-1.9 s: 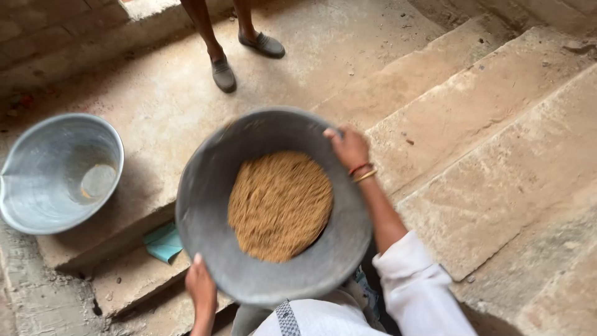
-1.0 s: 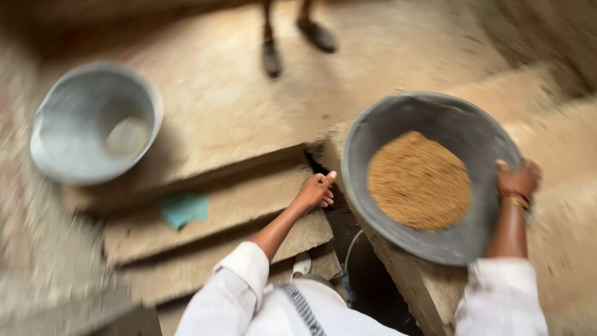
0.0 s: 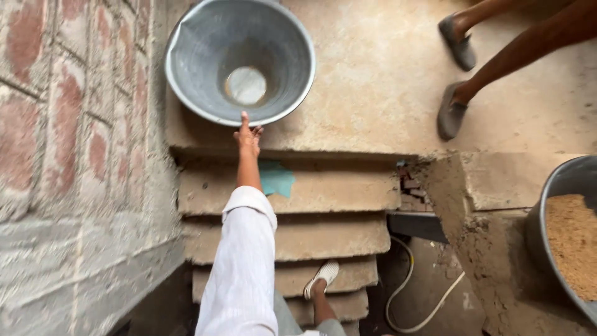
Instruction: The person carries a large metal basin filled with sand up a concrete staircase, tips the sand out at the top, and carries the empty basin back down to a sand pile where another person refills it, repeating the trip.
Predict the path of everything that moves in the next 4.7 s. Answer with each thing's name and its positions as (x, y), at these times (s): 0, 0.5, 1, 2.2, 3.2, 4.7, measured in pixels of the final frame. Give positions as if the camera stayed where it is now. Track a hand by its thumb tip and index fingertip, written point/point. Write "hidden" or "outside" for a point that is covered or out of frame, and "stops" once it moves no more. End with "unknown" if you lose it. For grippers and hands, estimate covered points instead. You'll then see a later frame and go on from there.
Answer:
empty metal basin with dented rim: (241, 62) (267, 135) (359, 273) outside outside outside
left hand: (244, 113)/(246, 124) (241, 177)/(244, 185) (281, 258)/(281, 241) (437, 304)/(427, 289) outside outside

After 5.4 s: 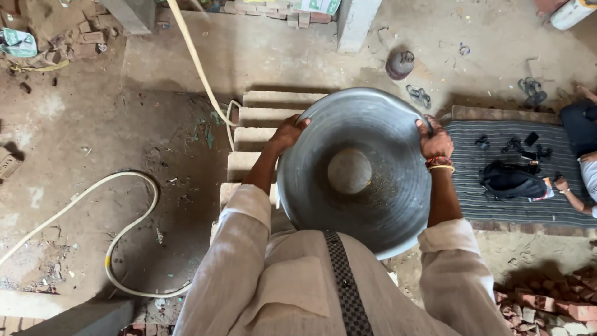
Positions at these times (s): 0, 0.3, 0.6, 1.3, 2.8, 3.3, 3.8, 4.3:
empty metal basin with dented rim: (354, 173) (347, 152) (332, 132) (323, 92) (303, 38) (303, 36) (296, 20) (267, 10)
left hand: (310, 118)/(307, 120) (303, 107)/(302, 108) (287, 95)/(281, 94) (284, 61)/(281, 64) (265, 22)/(264, 33) (268, 14)/(266, 20) (264, 2)/(260, 8) (236, 6)/(236, 12)
right hand: (416, 120)/(427, 116) (401, 98)/(412, 93) (373, 80)/(383, 74) (358, 48)/(365, 43) outside outside outside outside

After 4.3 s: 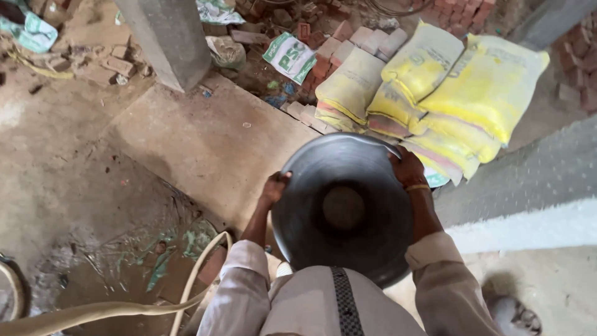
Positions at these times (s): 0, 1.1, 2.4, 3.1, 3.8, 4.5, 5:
empty metal basin with dented rim: (344, 209) (304, 154) (166, 104) (111, 76) (40, 26) (12, 5) outside
left hand: (291, 174)/(288, 177) (255, 136)/(251, 146) (106, 114)/(108, 124) (52, 86)/(52, 99) outside outside outside
right hand: (389, 153)/(395, 145) (319, 105)/(321, 97) (154, 52)/(153, 43) (98, 30)/(96, 23) outside outside outside

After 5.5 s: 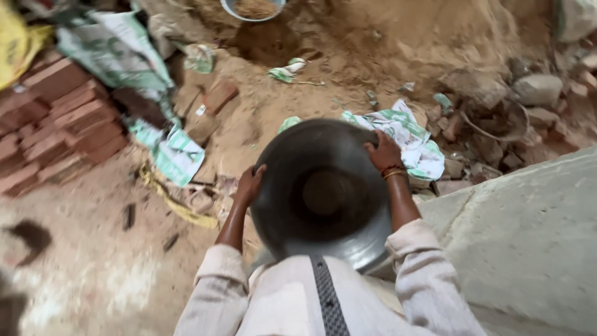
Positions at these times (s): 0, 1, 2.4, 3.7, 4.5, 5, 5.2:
empty metal basin with dented rim: (322, 194) (319, 116) (386, 89) (371, 49) stops
silver metal basin of sand: (254, 7) (254, 7) (254, 7) (254, 7) (254, 7) (248, 16) (250, 20)
left hand: (264, 166)/(254, 169) (284, 32)/(278, 43) (346, 4)/(344, 12) (264, 31)/(263, 38) (257, 21)/(257, 27) (250, 43)/(254, 53) (254, 47)/(261, 54)
right hand: (365, 143)/(376, 130) (363, 22)/(375, 15) (427, 38)/(435, 45) (330, 6)/(330, 11) outside outside outside

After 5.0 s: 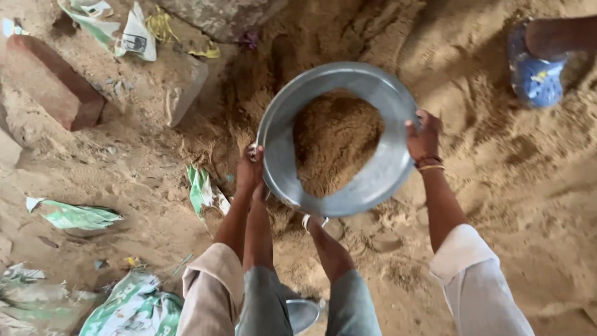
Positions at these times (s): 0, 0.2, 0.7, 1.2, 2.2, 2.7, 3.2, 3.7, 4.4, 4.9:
silver metal basin of sand: (338, 139) (334, 140) (306, 243) outside outside outside outside outside outside outside
left hand: (260, 148)/(251, 149) (261, 152)/(260, 159) (190, 230)/(189, 232) outside outside outside outside outside outside outside
right hand: (403, 123)/(415, 111) (408, 115)/(416, 101) (432, 228)/(430, 205) outside outside outside outside unknown

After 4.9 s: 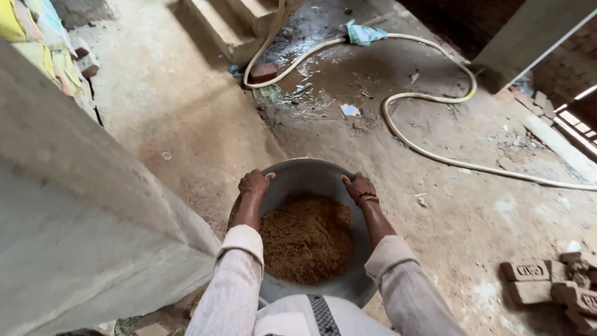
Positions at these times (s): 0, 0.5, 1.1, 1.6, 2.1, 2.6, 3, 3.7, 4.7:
silver metal basin of sand: (305, 236) (286, 169) (254, 100) (235, 59) (210, 17) outside outside outside outside
left hand: (273, 174)/(258, 184) (255, 119)/(243, 131) (219, 56)/(208, 70) (195, 16)/(186, 27) outside outside outside outside outside
right hand: (341, 176)/(354, 179) (315, 117)/(326, 120) (278, 48)/(288, 52) (251, 15)/(259, 18) outside outside outside outside outside

